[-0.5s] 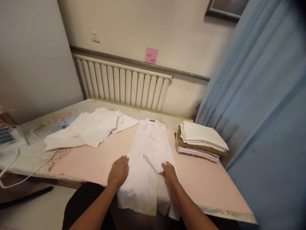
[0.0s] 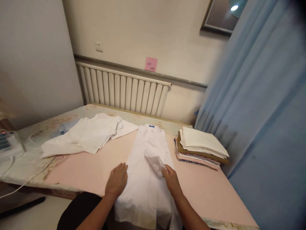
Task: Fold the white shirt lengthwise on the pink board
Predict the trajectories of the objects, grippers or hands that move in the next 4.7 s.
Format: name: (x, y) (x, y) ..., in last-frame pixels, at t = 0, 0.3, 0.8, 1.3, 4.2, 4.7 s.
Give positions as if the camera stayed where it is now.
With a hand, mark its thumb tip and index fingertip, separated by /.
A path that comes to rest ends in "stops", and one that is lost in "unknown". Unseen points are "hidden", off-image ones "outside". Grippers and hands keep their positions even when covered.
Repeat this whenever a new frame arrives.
white collared shirt with blue label: (148, 166) (148, 166) (149, 166) (149, 166) (154, 158) (153, 160)
left hand: (125, 172)/(127, 166) (125, 172)/(128, 166) (125, 172)/(127, 166) (125, 172)/(127, 165) (144, 144)/(145, 144) (137, 152)/(139, 148)
right hand: (162, 168)/(159, 168) (158, 176)/(152, 175) (190, 164)/(187, 163) (204, 162)/(204, 160) unknown

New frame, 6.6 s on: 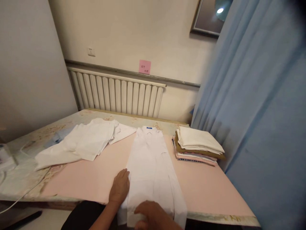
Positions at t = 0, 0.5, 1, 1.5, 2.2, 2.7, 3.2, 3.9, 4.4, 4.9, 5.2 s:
right hand: (137, 223)/(136, 211) (145, 202)/(142, 188) (163, 181)/(162, 178) unknown

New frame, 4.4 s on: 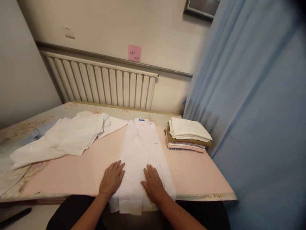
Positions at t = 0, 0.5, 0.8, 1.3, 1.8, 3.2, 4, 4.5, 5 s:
left hand: (123, 171)/(125, 163) (123, 171)/(125, 164) (123, 171)/(125, 163) (123, 170)/(125, 163) (112, 167)/(114, 164) (133, 195)/(135, 190) (138, 198)/(139, 187) (120, 200)/(122, 195) (129, 187)/(129, 176)
right hand: (145, 180)/(144, 168) (156, 180)/(154, 171) (163, 182)/(160, 172) (171, 190)/(165, 183) (169, 185)/(165, 181) (169, 188)/(166, 185) (169, 187)/(166, 184) (170, 186)/(166, 183) (157, 191)/(152, 185)

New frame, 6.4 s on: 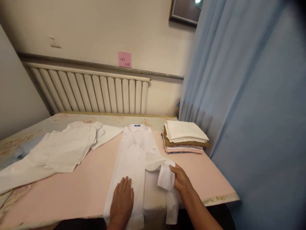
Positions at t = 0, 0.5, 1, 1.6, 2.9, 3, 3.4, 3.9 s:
left hand: (131, 189)/(130, 180) (131, 189)/(131, 179) (131, 189)/(131, 180) (132, 189)/(132, 188) stops
right hand: (169, 165)/(166, 162) (167, 138)/(168, 134) (139, 149)/(138, 146) (175, 182)/(173, 180) (176, 188)/(173, 190) (178, 188)/(175, 189) (177, 196)/(171, 193) (159, 202)/(153, 196)

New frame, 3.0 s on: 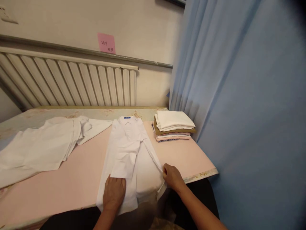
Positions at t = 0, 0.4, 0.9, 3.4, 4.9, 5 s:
left hand: (123, 178)/(124, 177) (124, 178)/(123, 177) (123, 178)/(124, 178) (141, 175)/(141, 176) (140, 201)/(143, 206) (139, 202)/(142, 206)
right hand: (167, 172)/(164, 173) (166, 178)/(161, 176) (150, 186)/(144, 182) (142, 205)/(138, 202) (161, 197)/(162, 200) (164, 186)/(163, 190)

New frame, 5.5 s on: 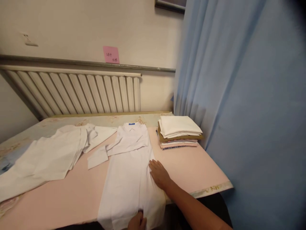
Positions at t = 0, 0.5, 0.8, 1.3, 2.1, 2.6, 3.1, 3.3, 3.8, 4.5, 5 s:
white collared shirt with blue label: (131, 169) (131, 162) (132, 158) (133, 157) (132, 158) (131, 159) (131, 159) (131, 159) (131, 160) (131, 162) (131, 163)
right hand: (152, 172)/(148, 165) (151, 159)/(149, 153) stops

